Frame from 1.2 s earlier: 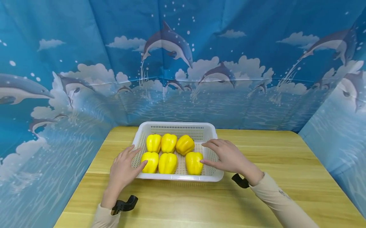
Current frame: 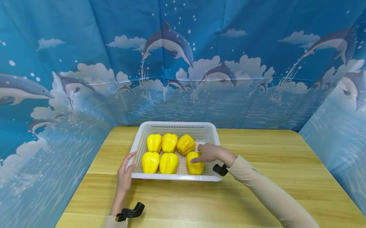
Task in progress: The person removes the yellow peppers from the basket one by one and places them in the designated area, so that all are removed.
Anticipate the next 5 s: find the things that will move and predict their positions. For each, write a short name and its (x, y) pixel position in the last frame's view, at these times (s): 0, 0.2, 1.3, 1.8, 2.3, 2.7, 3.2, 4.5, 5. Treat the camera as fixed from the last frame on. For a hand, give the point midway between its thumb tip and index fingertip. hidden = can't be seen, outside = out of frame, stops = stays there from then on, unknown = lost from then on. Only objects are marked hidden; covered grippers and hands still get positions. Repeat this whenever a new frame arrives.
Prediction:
yellow bell pepper: (195, 163) (195, 163) (195, 163) (195, 162) (195, 161) (195, 158) (194, 153) (212, 135) (223, 134)
right hand: (200, 157) (199, 161) (197, 154) (196, 155) (196, 153) (196, 152) (196, 147) (216, 126) (229, 125)

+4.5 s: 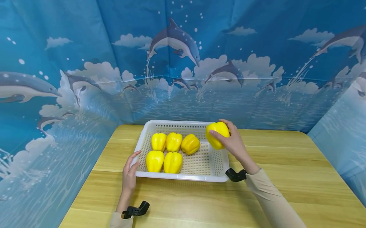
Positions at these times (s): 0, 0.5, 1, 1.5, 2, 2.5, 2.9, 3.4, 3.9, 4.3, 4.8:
yellow bell pepper: (217, 136) (229, 134) (236, 135) (237, 140) (235, 143) stops
right hand: (221, 126) (235, 126) (243, 127) (244, 132) (242, 135) stops

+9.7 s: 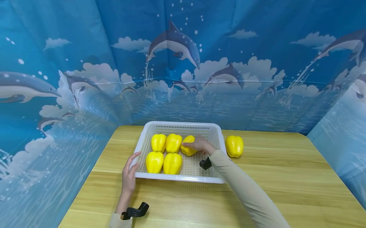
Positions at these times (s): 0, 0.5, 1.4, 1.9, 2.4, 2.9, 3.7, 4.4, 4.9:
yellow bell pepper: (190, 146) (190, 146) (190, 144) (190, 141) (190, 139) (192, 137) (203, 134) (229, 133) (247, 135)
right hand: (196, 142) (196, 142) (194, 141) (194, 137) (195, 134) (197, 132) (209, 129) (235, 126) (256, 128)

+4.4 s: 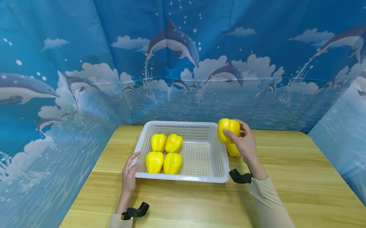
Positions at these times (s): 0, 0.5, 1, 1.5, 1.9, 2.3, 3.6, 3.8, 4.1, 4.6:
yellow bell pepper: (229, 131) (247, 132) (257, 136) (256, 140) (254, 143) (254, 145) (251, 145) stops
right hand: (236, 124) (256, 125) (266, 131) (265, 135) (263, 138) (263, 140) unknown

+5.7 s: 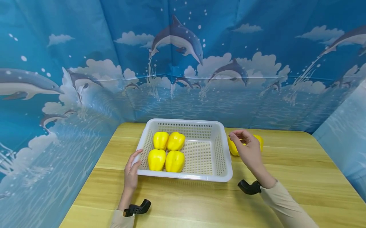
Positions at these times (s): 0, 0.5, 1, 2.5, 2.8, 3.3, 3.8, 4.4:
yellow bell pepper: (175, 161) (175, 161) (175, 161) (174, 162) (175, 162) (176, 162) (177, 160) (179, 153)
right hand: (237, 135) (211, 137) (193, 143) (179, 158) (178, 158) (179, 158) (180, 155) (182, 146)

